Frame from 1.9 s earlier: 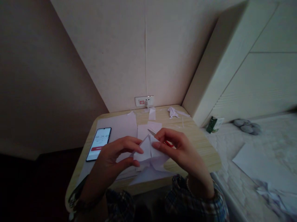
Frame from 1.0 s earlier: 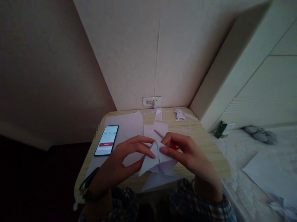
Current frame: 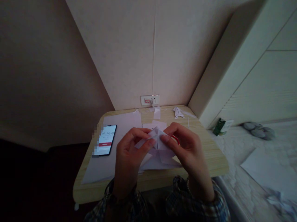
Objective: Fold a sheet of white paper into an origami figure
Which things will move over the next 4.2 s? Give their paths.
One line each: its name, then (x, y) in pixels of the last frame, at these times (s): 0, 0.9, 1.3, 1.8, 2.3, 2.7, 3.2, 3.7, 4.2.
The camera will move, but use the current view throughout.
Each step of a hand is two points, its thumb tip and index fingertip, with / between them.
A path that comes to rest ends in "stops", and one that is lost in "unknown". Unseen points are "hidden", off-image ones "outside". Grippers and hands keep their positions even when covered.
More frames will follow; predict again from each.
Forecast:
white folded origami paper: (157, 150) (156, 150) (156, 151) (157, 154) (158, 152) (157, 150) (155, 150) (148, 142) (154, 142)
left hand: (154, 139)/(149, 143) (153, 135)/(148, 136) (156, 140)/(153, 139) (160, 144)/(149, 133) (156, 141)/(160, 145) (161, 145)/(159, 140) (159, 144)/(154, 135) (145, 131)/(136, 125) (154, 144)/(152, 141)
right hand: (159, 136)/(162, 143) (158, 137)/(162, 143) (155, 138)/(157, 143) (157, 138)/(159, 144) (162, 135)/(163, 142) (162, 133)/(164, 140) (159, 134)/(162, 142) (178, 130)/(161, 136) (159, 138)/(160, 143)

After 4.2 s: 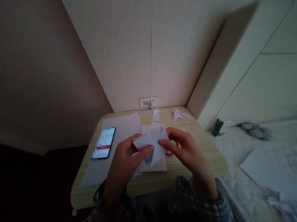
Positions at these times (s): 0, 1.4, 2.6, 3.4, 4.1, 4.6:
white folded origami paper: (152, 144) (154, 149) (150, 142) (155, 145) (156, 149) (155, 151)
left hand: (153, 146)/(151, 143) (158, 149)/(157, 152) (150, 143)/(151, 141) (160, 149)/(154, 141) (158, 145)/(155, 145) (159, 148)/(155, 149)
right hand: (158, 140)/(159, 144) (154, 143)/(150, 137) (156, 136)/(158, 140) (163, 135)/(169, 135) (164, 134)/(170, 131) (156, 139)/(165, 146)

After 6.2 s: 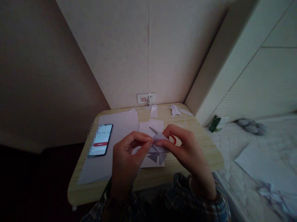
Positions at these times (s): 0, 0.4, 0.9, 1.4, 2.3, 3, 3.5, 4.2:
white folded origami paper: (155, 148) (156, 147) (157, 149) (158, 148) (156, 150) (146, 149) (147, 140) (154, 145)
left hand: (151, 141)/(152, 144) (151, 139)/(151, 140) (160, 145)/(155, 133) (162, 148)/(156, 132) (151, 138)/(151, 148) (141, 133)/(143, 136) (146, 140)/(149, 135) (154, 141)/(155, 133)
right hand: (154, 136)/(166, 145) (154, 136)/(164, 145) (160, 132)/(164, 143) (162, 130)/(166, 141) (161, 131)/(160, 139) (160, 144)/(154, 148) (156, 141)/(156, 144) (159, 132)/(162, 139)

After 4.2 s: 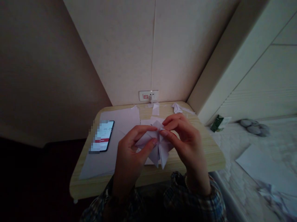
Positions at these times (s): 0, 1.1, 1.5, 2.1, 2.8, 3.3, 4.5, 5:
white folded origami paper: (155, 143) (155, 140) (156, 141) (156, 145) (155, 149) (152, 147) (158, 143) (150, 138)
left hand: (156, 138)/(157, 131) (159, 140)/(156, 130) (159, 138)/(158, 139) (158, 140)/(156, 146) (158, 141)/(157, 144) (149, 141)/(148, 146) (150, 142)/(149, 149) (143, 132)/(141, 135)
right hand: (161, 130)/(164, 137) (158, 129)/(163, 128) (159, 131)/(166, 137) (159, 131)/(161, 137) (155, 133)/(159, 142) (154, 136)/(160, 143) (153, 143)/(161, 149) (158, 145)/(159, 140)

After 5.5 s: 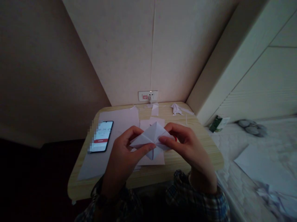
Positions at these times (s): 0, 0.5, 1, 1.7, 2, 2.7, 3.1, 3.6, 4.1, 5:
white folded origami paper: (153, 141) (149, 139) (150, 140) (150, 140) (150, 140) (149, 140) (149, 133) (153, 131) (152, 134) (150, 134)
left hand: (153, 143)/(146, 142) (149, 139)/(143, 138) (152, 142)/(144, 130) (151, 141)/(143, 132) (151, 142)/(143, 134) (153, 140)/(145, 134) (148, 134)/(140, 123) (148, 133)/(140, 125) (147, 133)/(140, 126) (144, 133)/(133, 119)
right hand: (158, 137)/(163, 142) (157, 138)/(160, 140) (159, 138)/(164, 144) (162, 133)/(163, 141) (159, 133)/(160, 140) (155, 131)/(157, 139) (158, 125)/(161, 134) (164, 126)/(167, 133) (163, 129)/(166, 138) (161, 131)/(163, 140)

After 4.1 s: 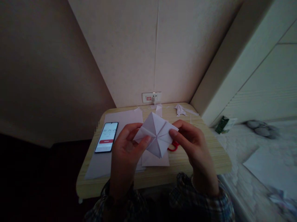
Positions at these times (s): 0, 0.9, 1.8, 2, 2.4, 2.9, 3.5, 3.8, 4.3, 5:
white folded origami paper: (156, 135) (154, 135) (153, 135) (152, 132) (163, 121) (147, 125) (146, 134) (148, 133) (155, 139) (153, 144)
left hand: (151, 135)/(144, 128) (148, 134)/(137, 121) (143, 133)/(143, 128) (145, 134)/(142, 123) (154, 136)/(155, 121) (144, 129)/(145, 119) (148, 131)/(141, 126) (147, 130)/(144, 129) (154, 135)/(147, 126) (141, 132)/(149, 135)
right hand: (167, 131)/(171, 139) (165, 133)/(167, 141) (162, 134)/(164, 136) (162, 134)/(164, 136) (170, 128)/(168, 129) (164, 139)/(152, 138) (162, 130)/(164, 123) (158, 134)/(160, 134) (162, 133)/(161, 133) (159, 140)/(153, 138)

